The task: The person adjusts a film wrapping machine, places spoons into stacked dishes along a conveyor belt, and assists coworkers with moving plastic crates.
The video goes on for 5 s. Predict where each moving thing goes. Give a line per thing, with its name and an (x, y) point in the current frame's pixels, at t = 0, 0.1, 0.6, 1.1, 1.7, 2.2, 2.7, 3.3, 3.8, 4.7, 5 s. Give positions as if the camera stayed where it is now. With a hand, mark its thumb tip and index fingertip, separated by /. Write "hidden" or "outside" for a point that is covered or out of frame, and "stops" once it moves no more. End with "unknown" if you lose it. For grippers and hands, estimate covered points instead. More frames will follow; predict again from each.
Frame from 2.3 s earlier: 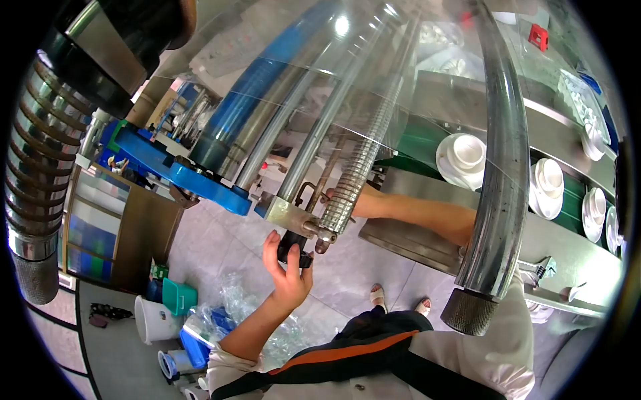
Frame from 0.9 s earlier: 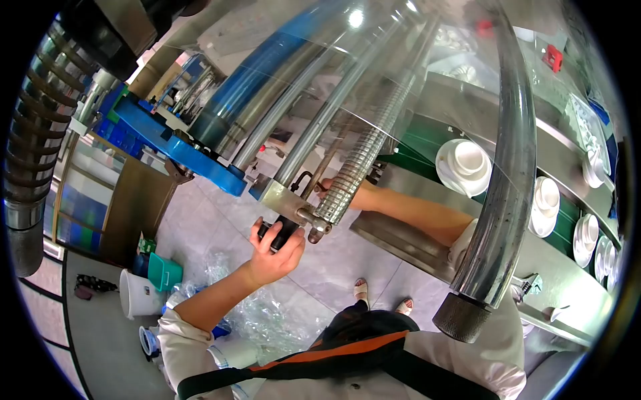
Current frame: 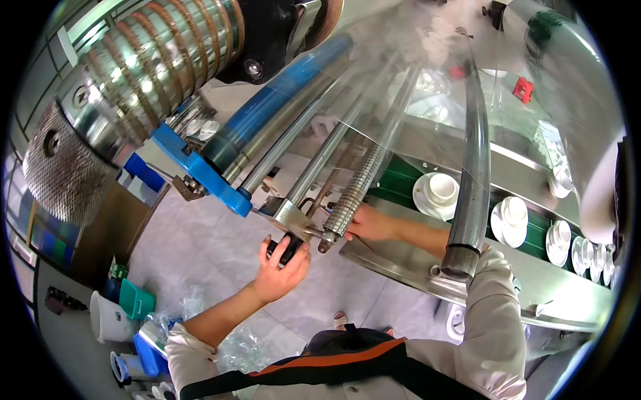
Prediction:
metal hex key: (363, 241) (363, 242) (366, 243) (362, 243) (376, 247) (385, 249) (389, 253) stops
left hand: (299, 260)/(303, 256) (297, 261)/(303, 254) (301, 264)/(259, 242) (304, 256)/(269, 235) (302, 265)/(266, 237) (282, 301)/(269, 280) (279, 313)/(272, 302) (268, 343)/(262, 332) (227, 307)/(226, 298) (227, 285)/(217, 258) (264, 260)/(267, 230)
right hand: (337, 225)/(340, 228) (335, 221)/(336, 223) (349, 228)/(343, 225) (341, 228)/(342, 228) (376, 228)/(379, 232) (400, 267)/(402, 254) (326, 238)/(323, 221) (331, 239)/(320, 221) (329, 328)/(450, 346) outside/(495, 15) (471, 32)/(483, 33)

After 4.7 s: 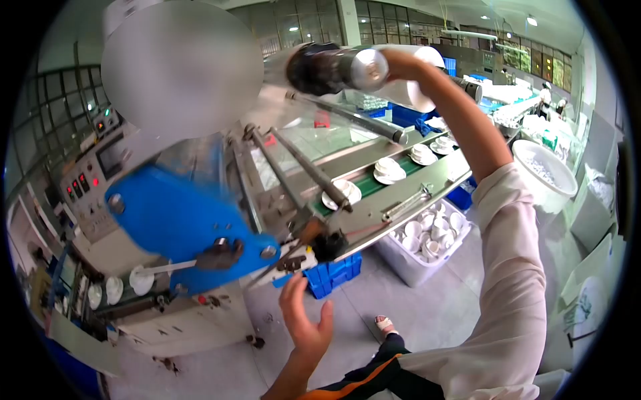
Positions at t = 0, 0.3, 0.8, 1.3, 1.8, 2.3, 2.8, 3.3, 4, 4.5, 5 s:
left hand: (328, 301)/(303, 282) (331, 248)/(310, 235) (325, 240)/(310, 246) (324, 239)/(312, 248) (321, 252)/(309, 257) (323, 242)/(315, 250) (325, 237)/(313, 247) (321, 244)/(309, 253) (321, 247)/(308, 256) (320, 249)/(307, 257) (326, 244)/(307, 248)
right hand: (359, 52)/(355, 66) (315, 84)/(317, 82) (284, 67)/(282, 75) (275, 65)/(274, 73) (273, 65)/(274, 70) (277, 62)/(275, 69) (280, 63)/(277, 65) (282, 60)/(280, 65) (279, 62)/(278, 70) (281, 63)/(278, 67) (305, 93)/(302, 94)

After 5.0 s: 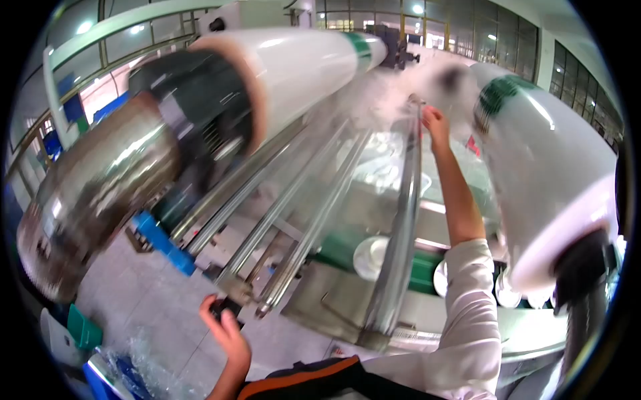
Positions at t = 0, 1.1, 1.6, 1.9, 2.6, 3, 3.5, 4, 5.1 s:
left hand: (228, 313)/(214, 297) outside outside outside (210, 389)/(210, 388) (211, 395)/(209, 395) outside outside unknown
right hand: (426, 109)/(424, 107) (277, 383)/(276, 370) (262, 397)/(282, 393) outside/(281, 398) (238, 398)/(242, 394) outside outside outside unknown

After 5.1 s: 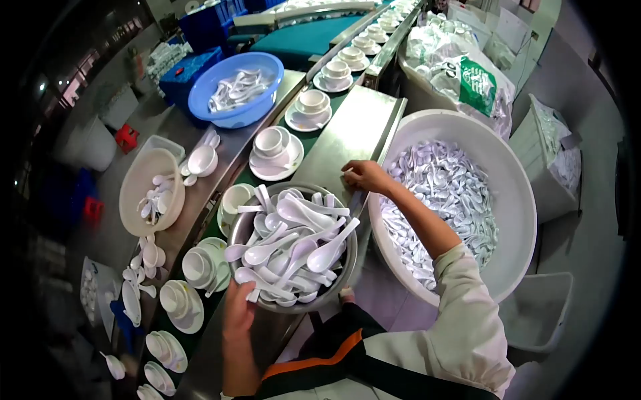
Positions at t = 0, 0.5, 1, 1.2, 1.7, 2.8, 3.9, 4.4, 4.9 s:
steel bowl of white spoons: (292, 246) (261, 319) (260, 322) (264, 318) (264, 314) (278, 290) stops
white soup spoon: hidden hidden hidden hidden hidden (238, 286) (267, 194) (331, 100) hidden
bunch of white soup spoons: hidden hidden hidden hidden hidden (214, 303) (232, 296) (219, 289) (218, 305)
left hand: (252, 283)/(249, 265) (232, 359)/(221, 339) (225, 357)/(213, 337) (230, 354)/(220, 333) (224, 338)/(217, 320) (256, 301)/(231, 289) (241, 298)/(240, 294) (229, 293)/(232, 294) (216, 294)/(218, 297)
right hand: (347, 174)/(345, 172) (326, 214)/(324, 212) (330, 214)/(329, 210) (315, 217)/(308, 207) (269, 267)/(243, 260) (251, 276)/(241, 276) (291, 168)/(286, 169) (340, 92)/(340, 93) (295, 133)/(293, 124)

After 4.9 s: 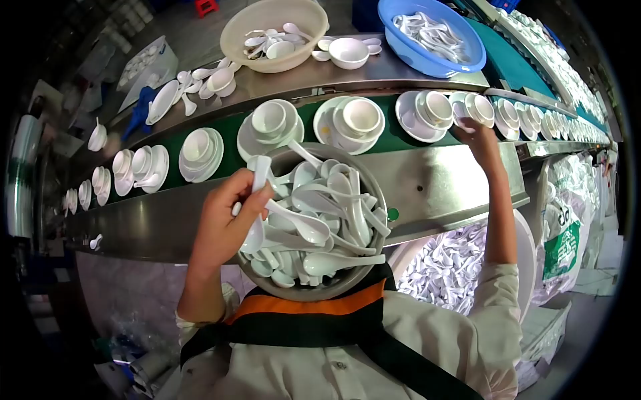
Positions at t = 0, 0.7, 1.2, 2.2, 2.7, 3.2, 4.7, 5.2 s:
bunch of white soup spoons: (258, 203) (300, 188) (317, 215) (270, 124) (332, 99) (347, 102) hidden hidden
white soup spoon: hidden hidden (340, 165) (340, 160) (359, 124) hidden hidden hidden
white soup spoon: hidden hidden hidden hidden hidden hidden (379, 131) (405, 132)
left hand: (268, 192)/(266, 194) (319, 199)/(318, 170) (317, 229)/(319, 210) (276, 124)/(279, 119) (337, 98)/(335, 98) (350, 93)/(345, 98) (382, 128)/(372, 133) (336, 217)/(347, 203)
right hand: (458, 128)/(462, 119) (366, 162)/(364, 150) (350, 157)/(344, 154) (349, 151)/(342, 141) (360, 123)/(363, 122) (422, 125)/(417, 126) (387, 140)/(379, 132) (410, 131)/(419, 133)

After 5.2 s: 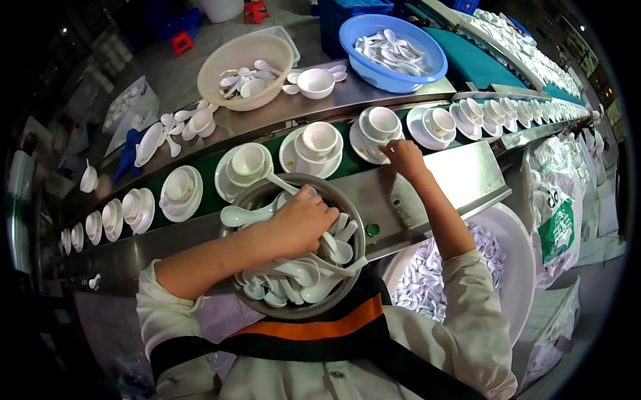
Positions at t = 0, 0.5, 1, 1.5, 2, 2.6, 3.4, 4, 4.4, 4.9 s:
white soup spoon: (376, 150) (317, 160) hidden hidden hidden hidden hidden hidden hidden hidden
white soup spoon: hidden (332, 225) (364, 160) hidden hidden hidden hidden hidden hidden hidden
white soup spoon: hidden hidden (316, 201) (355, 158) hidden hidden hidden hidden hidden hidden
white soup spoon: hidden (294, 216) (290, 185) (308, 149) (350, 160) (341, 149) hidden hidden hidden hidden
white soup spoon: hidden hidden hidden hidden hidden hidden hidden (393, 149) (358, 155) hidden
small bunch of white soup spoons: hidden hidden hidden hidden hidden hidden hidden (293, 211) (327, 192) (356, 190)
left hand: (317, 236)/(326, 222) (292, 228)/(282, 221) (289, 198)/(278, 202) (316, 153)/(309, 167) (352, 166)/(336, 177) (342, 134)/(346, 145) (288, 161)/(278, 159) (278, 224)/(275, 215) (315, 208)/(306, 198) (341, 190)/(331, 192)
right hand: (380, 148)/(389, 149) (353, 234)/(351, 214) (387, 154)/(391, 156) (376, 157)/(371, 154) (366, 160)/(360, 145) (375, 155)/(380, 153) (345, 190)/(344, 165) (412, 149)/(414, 149) (347, 190)/(337, 166) (367, 195)/(359, 177)

